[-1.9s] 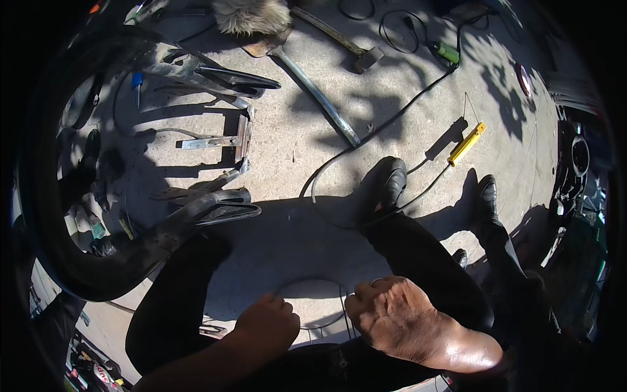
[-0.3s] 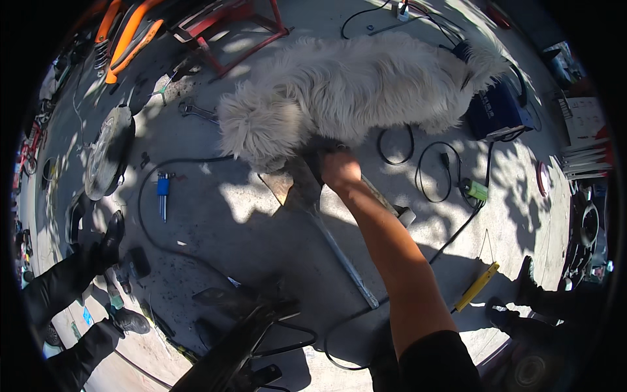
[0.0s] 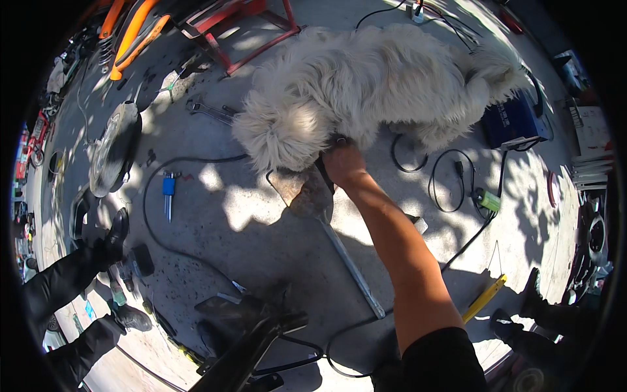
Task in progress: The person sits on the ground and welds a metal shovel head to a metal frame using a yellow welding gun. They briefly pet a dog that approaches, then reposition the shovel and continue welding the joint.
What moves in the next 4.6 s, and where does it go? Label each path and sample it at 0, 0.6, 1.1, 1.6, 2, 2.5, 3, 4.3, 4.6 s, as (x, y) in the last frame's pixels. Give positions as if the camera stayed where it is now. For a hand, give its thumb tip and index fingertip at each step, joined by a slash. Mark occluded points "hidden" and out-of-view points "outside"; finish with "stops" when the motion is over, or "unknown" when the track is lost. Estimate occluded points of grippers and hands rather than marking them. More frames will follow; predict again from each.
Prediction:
rusty metal shovel: (319, 218) (319, 218) (319, 218) (319, 218) (319, 218) (323, 208) (504, 366) hidden hidden
short thin metal rod: hidden hidden outside (355, 368) (354, 315) (381, 273) hidden outside outside
right hand: (333, 158)/(337, 159) (389, 312)/(390, 305) outside (368, 377)/(368, 371) (362, 329)/(359, 321) (366, 295)/(374, 286) outside outside outside

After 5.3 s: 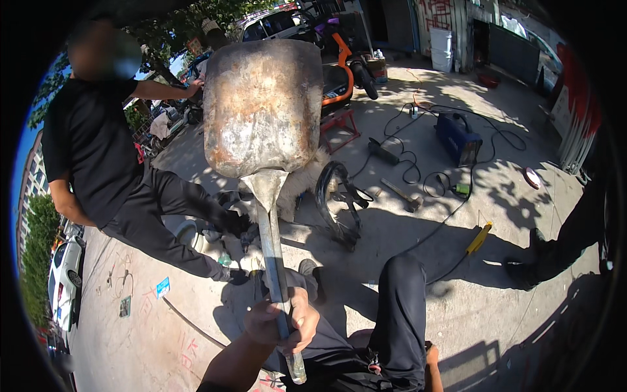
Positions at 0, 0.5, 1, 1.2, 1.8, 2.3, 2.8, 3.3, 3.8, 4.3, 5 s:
rusty metal shovel: (265, 184) (270, 180) (271, 186) (240, 184) (359, 232) (396, 222) (394, 231) (395, 234) (394, 242) stops
left hand: (269, 307)/(294, 325) (268, 287)/(285, 311) (279, 277)/(288, 287) (244, 259)/(241, 261) (330, 276)/(322, 278) (382, 253)/(376, 257) (382, 255)/(382, 261) (385, 259)/(384, 263) (385, 262)/(383, 266) (388, 259)/(384, 261) (385, 263)/(379, 262)
right hand: (424, 349)/(420, 345) (419, 350)/(418, 348) (414, 352)/(417, 351) (412, 352)/(414, 351) (405, 355)/(407, 358) (428, 349)/(430, 351) (430, 340)/(432, 339) (430, 339)/(432, 336) (430, 335)/(431, 334) stops

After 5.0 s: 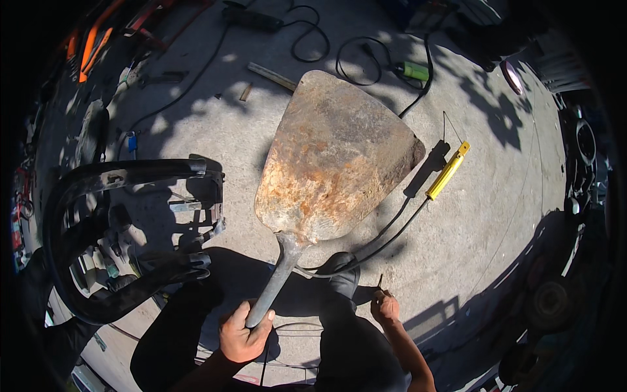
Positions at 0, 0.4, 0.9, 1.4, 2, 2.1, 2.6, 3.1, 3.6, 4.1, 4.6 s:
rusty metal shovel: (292, 243) (293, 235) (272, 252) (270, 257) (277, 259) (278, 259) (275, 249) (276, 252) (267, 246) (276, 237) (308, 233)
wooden-handled hammer: (280, 79) (280, 79) (280, 79) (273, 109) (390, 213) (378, 224) (389, 243) (373, 242) (310, 224) stops
yellow welding electrode holder: (448, 171) (448, 171) (448, 171) (448, 171) (448, 171) (448, 171) (448, 171) (448, 171) (447, 170) (454, 219) (466, 237)
left hand: (273, 313)/(262, 311) (279, 311)/(266, 316) (261, 315)/(255, 324) (256, 318)/(251, 327) (261, 319)/(268, 331) (261, 320)/(269, 333) (260, 314)/(268, 331) (266, 312)/(262, 323) (255, 311)/(248, 314) (255, 302)/(246, 308) (266, 318)/(256, 303)
right hand: (375, 298)/(376, 295) (376, 297)/(376, 297) (358, 167)/(358, 164) (309, 115)/(313, 111) (373, 214)/(376, 205) (366, 232)/(373, 216) (430, 284)/(424, 276) (379, 282)/(376, 292) (433, 180)/(443, 188) (430, 247)/(432, 241) (444, 254)/(439, 252)

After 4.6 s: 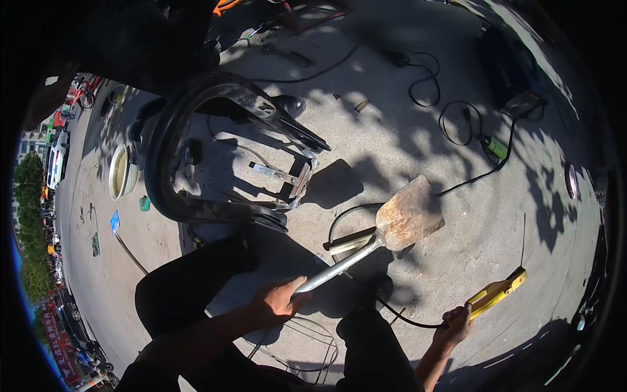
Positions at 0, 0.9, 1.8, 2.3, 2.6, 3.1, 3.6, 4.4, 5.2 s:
rusty metal shovel: (379, 239) (204, 354) (98, 203) (112, 144) (154, 149) (156, 144) (214, 197) (253, 247) (251, 251)
yellow welding electrode holder: (495, 293) (558, 301) (430, 257) (391, 272) stops
black U-shaped metal frame: (230, 157) (230, 157) (230, 157) (230, 157) (230, 157) (230, 157) (230, 157) (229, 161) (318, 181)
left hand: (308, 296)/(304, 280) (176, 343)/(171, 335) (125, 259)/(140, 264) (129, 217)/(145, 222) (138, 228)/(151, 238) (133, 226)/(149, 232) (239, 254)/(240, 263) (273, 232)/(277, 239) (281, 165)/(284, 170)
right hand: (471, 304)/(467, 302) (529, 320)/(520, 315) (426, 260)/(423, 264) (260, 221)/(267, 222) (290, 172)/(287, 178) (274, 177)/(276, 183) (343, 212)/(337, 212) (193, 174)/(244, 141) (365, 196)/(376, 179)

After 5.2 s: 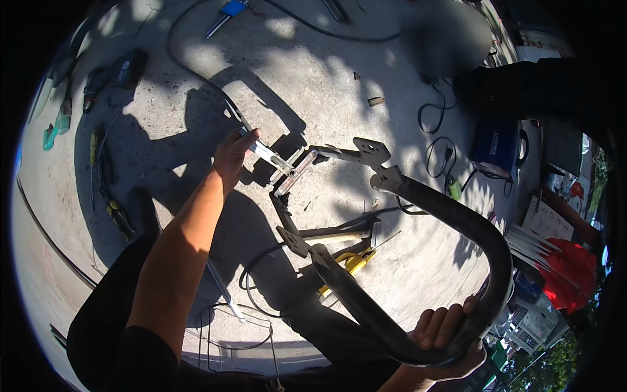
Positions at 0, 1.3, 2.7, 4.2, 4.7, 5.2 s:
rusty metal shovel: (201, 250) (201, 250) (224, 257) (329, 332) (319, 334) (318, 346)
black U-shaped metal frame: (387, 245) (367, 93) (284, 104) stops
silver welding ground clamp: (268, 155) hidden hidden outside hidden hidden
right hand: (485, 338)/(470, 302) (301, 73)/(328, 80) (235, 317)/(244, 309) outside/(298, 382) (276, 391)/(292, 381) outside

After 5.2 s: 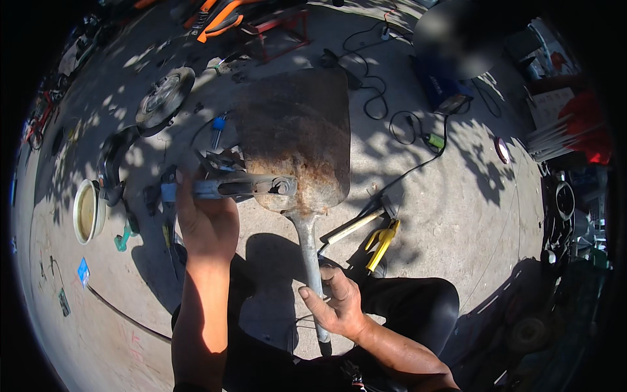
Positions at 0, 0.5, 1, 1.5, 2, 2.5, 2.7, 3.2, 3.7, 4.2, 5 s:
rusty metal shovel: (303, 218) (292, 193) (281, 189) (268, 206) (217, 125) (259, 149) (261, 142) (213, 155) (201, 169) (213, 164) (241, 164)
yellow welding electrode holder: (383, 245) (383, 245) (383, 245) (383, 245) (383, 245) (389, 242) (438, 220) (478, 259) (391, 257) (371, 258) (367, 240)
silver welding ground clamp: (233, 186) (269, 154) (288, 139) (282, 116) (277, 101) (274, 89) (264, 79) (193, 96) (188, 108) (204, 105) (230, 109)
left hand: (169, 177)/(203, 155) (290, 272)/(311, 269) (299, 310)/(312, 312) (281, 319)/(291, 330) (219, 236)/(220, 255) (242, 234)/(238, 231) (229, 239)/(221, 231) (169, 261)/(160, 260) (166, 261)/(160, 264) (170, 253)/(162, 256) (182, 251)/(171, 248)
right hand: (300, 290)/(312, 278) (307, 270)/(325, 260) (294, 275)/(316, 260) (297, 313)/(313, 285) (429, 267)/(422, 273) (383, 249)/(382, 254) (426, 226)/(426, 226) (440, 317)/(439, 270) (381, 330)/(396, 281) (379, 317)/(392, 273) (369, 293)/(379, 257)

